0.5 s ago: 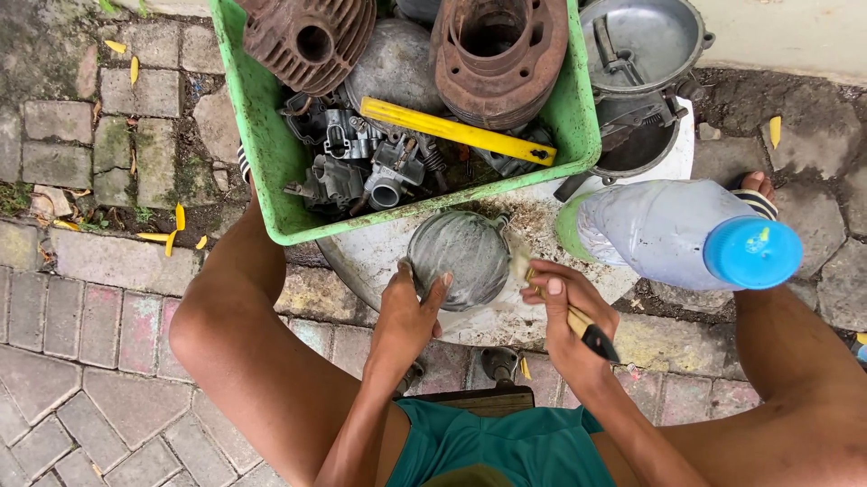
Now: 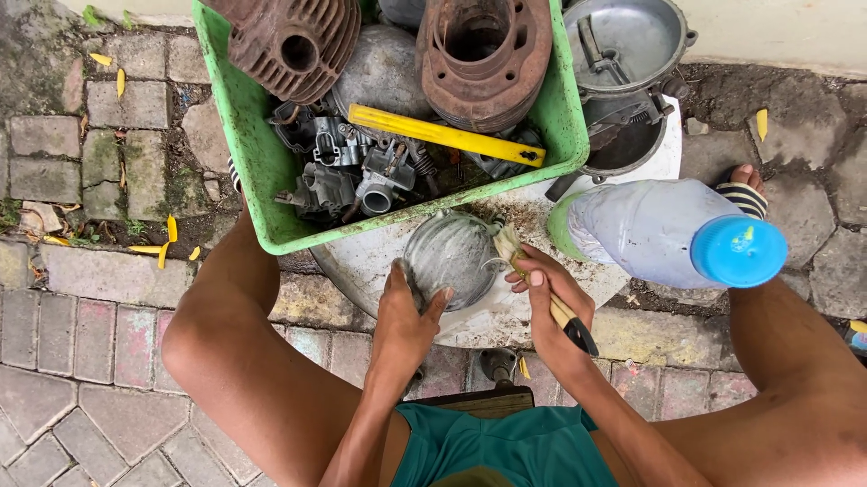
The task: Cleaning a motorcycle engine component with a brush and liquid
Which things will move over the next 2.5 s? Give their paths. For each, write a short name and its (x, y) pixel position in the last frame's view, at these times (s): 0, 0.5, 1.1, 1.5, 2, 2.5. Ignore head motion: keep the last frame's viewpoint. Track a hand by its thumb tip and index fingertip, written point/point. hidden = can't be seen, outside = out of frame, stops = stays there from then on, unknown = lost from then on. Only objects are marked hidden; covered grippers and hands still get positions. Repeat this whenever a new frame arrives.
round gray metal engine cover: (451, 261) (453, 262) (458, 262) (465, 263) stops
paintbrush with black-tipped wooden handle: (547, 296) (534, 283) (536, 270) (506, 317) (530, 291) (522, 332)
left hand: (435, 296)/(394, 267) (444, 293)/(397, 263) (454, 297)/(409, 259) (463, 304)/(428, 255) (465, 309)/(435, 254) (468, 318)/(438, 260)
right hand: (536, 275)/(517, 260) (523, 264)/(506, 250) (527, 254)/(508, 240) (493, 304)/(477, 297) (519, 275)/(500, 262) (508, 320)/(492, 311)

